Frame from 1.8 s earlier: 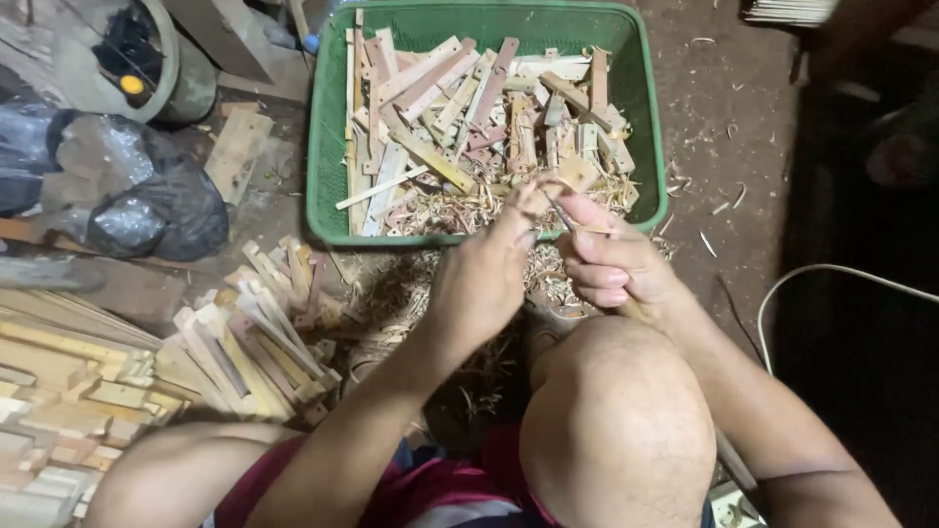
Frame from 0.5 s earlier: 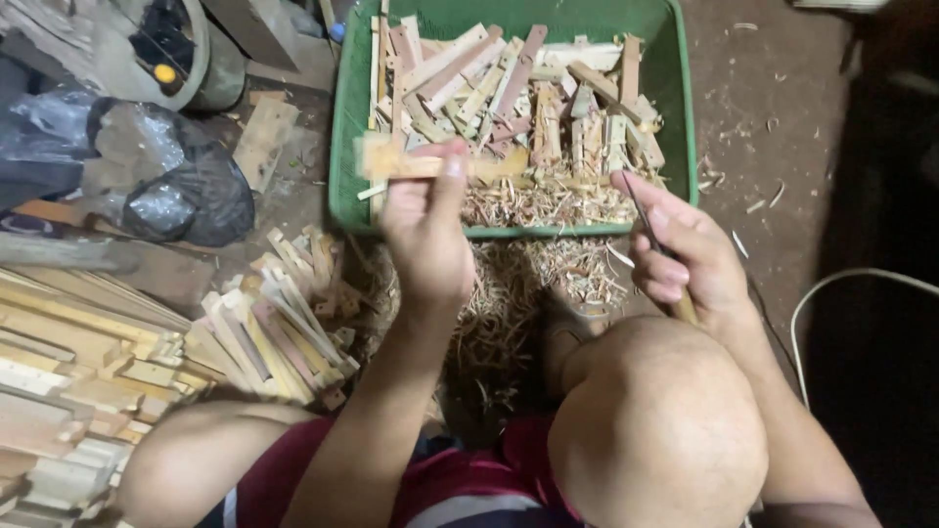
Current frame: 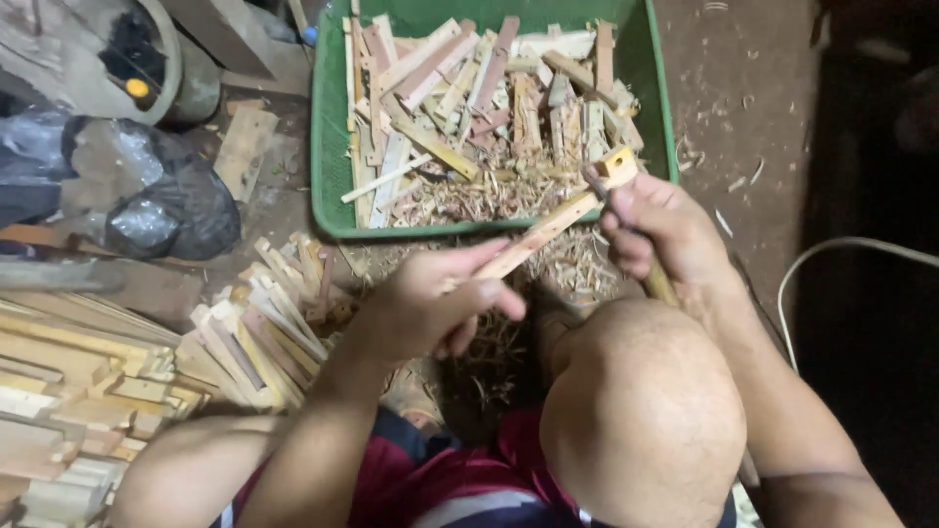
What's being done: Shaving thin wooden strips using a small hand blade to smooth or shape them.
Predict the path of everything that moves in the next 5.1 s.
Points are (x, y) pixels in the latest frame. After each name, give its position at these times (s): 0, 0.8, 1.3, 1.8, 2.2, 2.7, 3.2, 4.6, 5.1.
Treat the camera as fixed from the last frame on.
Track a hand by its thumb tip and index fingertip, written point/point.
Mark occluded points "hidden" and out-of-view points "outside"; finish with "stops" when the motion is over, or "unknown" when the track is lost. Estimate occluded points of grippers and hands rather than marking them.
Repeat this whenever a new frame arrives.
long-handled carving knife: (660, 287) (640, 292) (633, 298) (641, 295) (642, 303) stops
yellow-orange notched wooden strip: (537, 238) (538, 226) (535, 237) (521, 267) (529, 262) (530, 270) (529, 266) stops
left hand: (502, 286)/(509, 258) (506, 295)/(526, 240) (523, 271)/(533, 221) (499, 312)/(510, 267) (511, 305)/(521, 247) (512, 317)/(521, 262) (515, 315)/(524, 258) (522, 314)/(521, 262) (534, 295)/(544, 264)
right hand: (615, 199)/(599, 200) (574, 234)/(590, 128) (577, 230)/(605, 123) (589, 235)/(572, 173) (582, 247)/(584, 147) (587, 245)/(588, 155) (579, 248)/(578, 152) (573, 241)/(571, 155) (589, 225)/(588, 152)

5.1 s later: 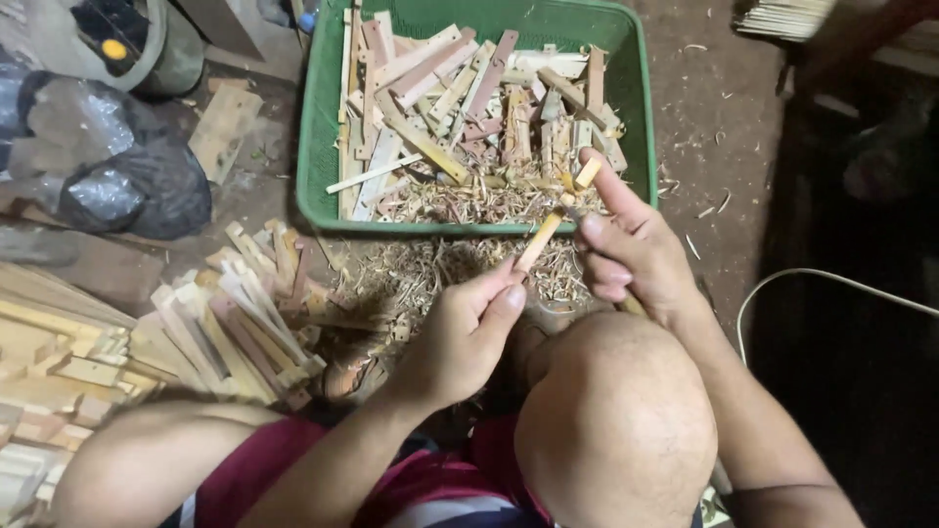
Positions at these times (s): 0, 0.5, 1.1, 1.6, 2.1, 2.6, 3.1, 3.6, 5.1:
yellow-orange notched wooden strip: (530, 255) (514, 235) (505, 231) (535, 226) (527, 289) (534, 285) (532, 281) (514, 242) (514, 251)
left hand: (534, 290)/(542, 262) (494, 258)/(516, 251) (476, 254)/(495, 237) (522, 256)/(534, 232) (513, 333)/(508, 289) (519, 324)/(515, 288) (517, 336)/(516, 277) (489, 268)/(507, 249) (500, 262)/(516, 255)
right hand: (588, 227)/(590, 157) (631, 221)/(593, 150) (600, 250)/(578, 175) (562, 242)/(570, 167) (576, 257)/(569, 181) (580, 250)/(576, 181) (573, 249)/(571, 172) (597, 245)/(578, 163) (599, 233)/(578, 165)

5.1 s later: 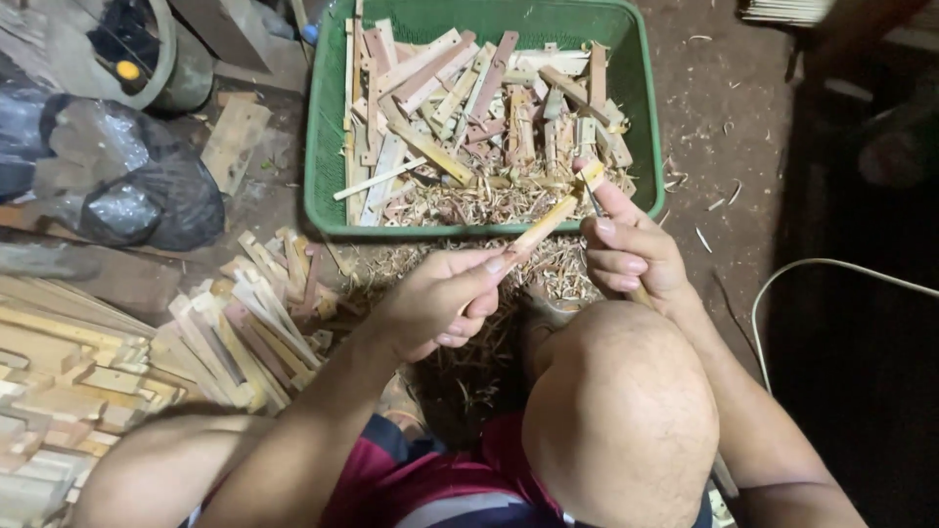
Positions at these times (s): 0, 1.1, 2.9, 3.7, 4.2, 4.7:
long-handled carving knife: (641, 296) (630, 294) hidden (438, 223) (519, 163) (511, 145)
yellow-orange notched wooden strip: (516, 249) (512, 245) (280, 260) hidden hidden hidden
left hand: (502, 262)/(519, 253) (490, 283)/(501, 242) (297, 307)/(283, 290) (363, 308)/(334, 288) (425, 306)/(397, 284) (432, 270)/(410, 256)
right hand: (601, 229)/(579, 162) (577, 223)/(566, 174) unknown

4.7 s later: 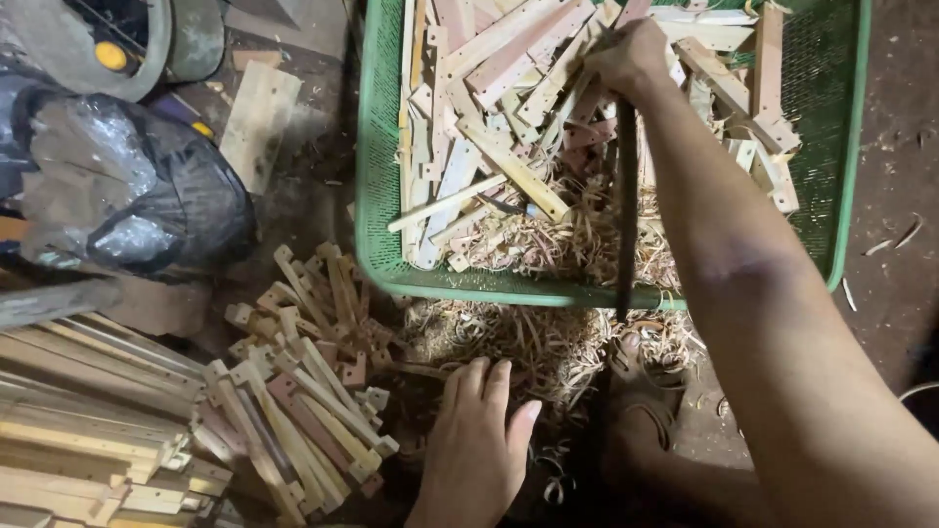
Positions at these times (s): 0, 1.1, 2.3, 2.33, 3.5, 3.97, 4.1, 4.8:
long-handled carving knife: (627, 169) (631, 133) hidden hidden outside outside outside outside
pale greenish notched wooden strip: (575, 85) (584, 46) outside outside outside outside (722, 527) outside
left hand: (538, 403)/(503, 360) (559, 417)/(522, 369) outside outside outside outside outside/(755, 467) outside
right hand: (587, 63)/(607, 41) (606, 2)/(616, 3) unknown

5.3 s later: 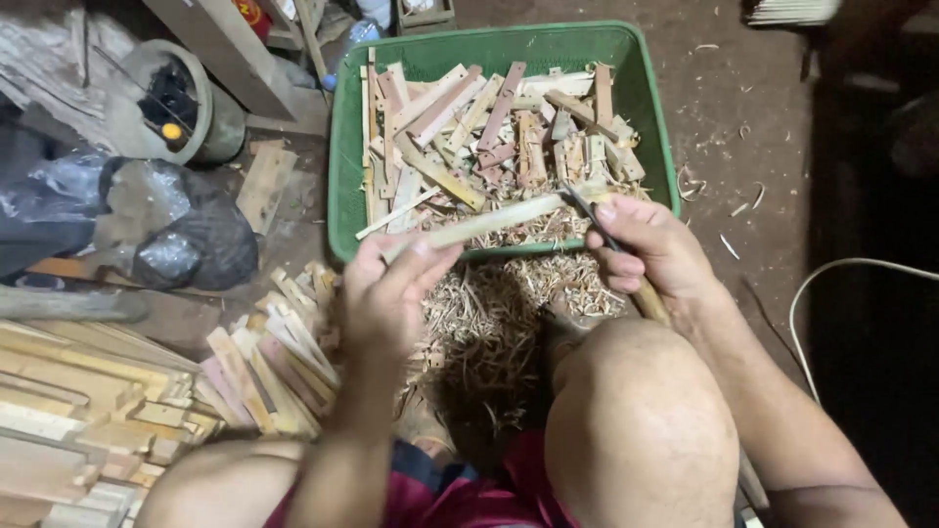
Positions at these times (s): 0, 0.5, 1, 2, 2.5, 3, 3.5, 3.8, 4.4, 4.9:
long-handled carving knife: (651, 305) (643, 309) (640, 316) (635, 321) (652, 312) (653, 308) (667, 309) (653, 313) (643, 309) (636, 315)
pale greenish notched wooden strip: (491, 221) (476, 247) (440, 267) (567, 161) (539, 246) (503, 283) (481, 279) (539, 276) (484, 236) (560, 217)
left hand: (421, 251)/(415, 248) (527, 254)/(513, 255) (543, 253)/(491, 278) (537, 238)/(536, 209) (495, 313)/(509, 307) (467, 352)/(481, 350) (446, 345)/(457, 338) (510, 298)/(530, 290) (518, 226)/(516, 209) (527, 279)/(532, 261)
right hand: (596, 215)/(578, 215) (582, 233)/(561, 197) (563, 238)/(537, 220) (563, 248)/(552, 198) (590, 243)/(569, 223) (594, 236)/(585, 187) (621, 224)/(609, 185) (597, 235)/(581, 223) (596, 234)/(576, 219) (577, 255)/(564, 200)

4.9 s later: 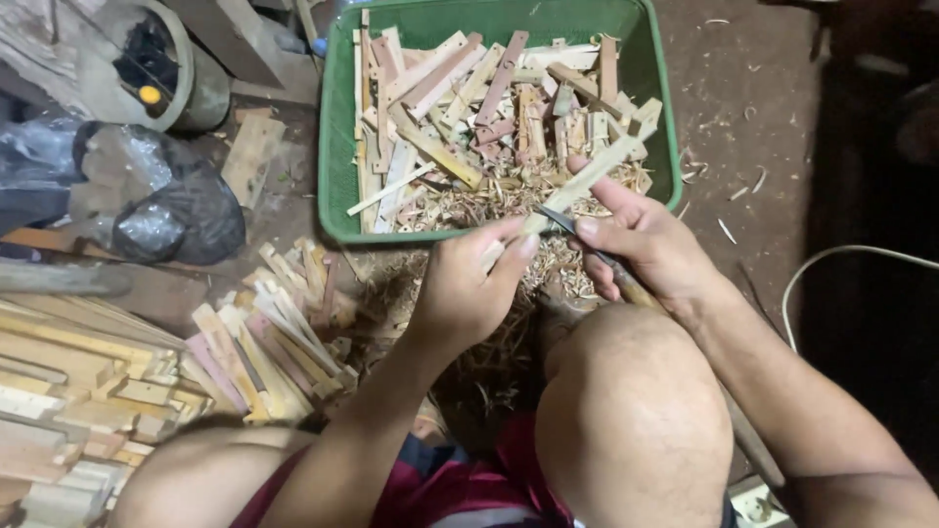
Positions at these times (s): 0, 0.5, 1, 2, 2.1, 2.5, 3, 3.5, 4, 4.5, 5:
long-handled carving knife: (643, 299) (661, 302) (656, 297) (649, 294) (657, 297) (658, 299) (652, 286) (645, 298) (641, 309) (645, 304) (650, 305)
pale greenish notched wooden strip: (569, 194) (518, 279) (537, 256) (559, 203) (542, 258) (531, 275) (463, 182) (576, 202) (554, 223) (533, 257) (541, 250)
left hand: (532, 259)/(537, 240) (474, 353)/(478, 302) (505, 297)/(510, 263) (531, 267)/(534, 225) (521, 309)/(519, 263) (486, 280)/(513, 308) (495, 196)/(515, 182) (538, 270)/(543, 255) (513, 283)/(532, 248) (496, 297)/(506, 263) (512, 310)/(521, 281)
right hand: (585, 235)/(572, 176) (600, 233)/(588, 237) (597, 247)/(569, 236) (584, 239)/(557, 208) (601, 239)/(576, 225) (630, 207)/(600, 204) (615, 211)/(584, 191) (586, 226)/(565, 197) (580, 244)/(559, 216) (582, 254)/(554, 222) (587, 246)/(561, 203)

